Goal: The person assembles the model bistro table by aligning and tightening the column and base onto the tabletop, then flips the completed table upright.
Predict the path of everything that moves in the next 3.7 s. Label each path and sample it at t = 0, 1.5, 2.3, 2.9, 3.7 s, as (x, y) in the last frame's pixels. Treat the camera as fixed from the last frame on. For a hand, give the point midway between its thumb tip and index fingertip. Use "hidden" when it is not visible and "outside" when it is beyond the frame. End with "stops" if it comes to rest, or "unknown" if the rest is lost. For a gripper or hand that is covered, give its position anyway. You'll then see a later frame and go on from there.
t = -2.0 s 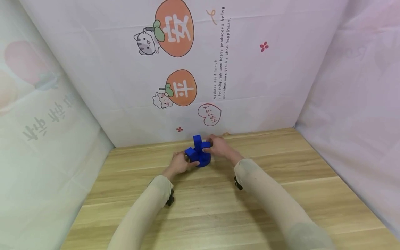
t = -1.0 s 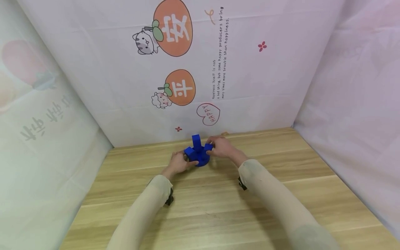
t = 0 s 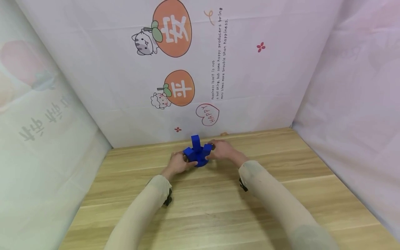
blue round model table: (198, 158) (198, 152) (197, 145) (199, 143) (200, 149)
blue table leg piece: (207, 149) (207, 145) (206, 136) (207, 132) hidden
left hand: (197, 158) (194, 154) (193, 148) (193, 144) (194, 149)

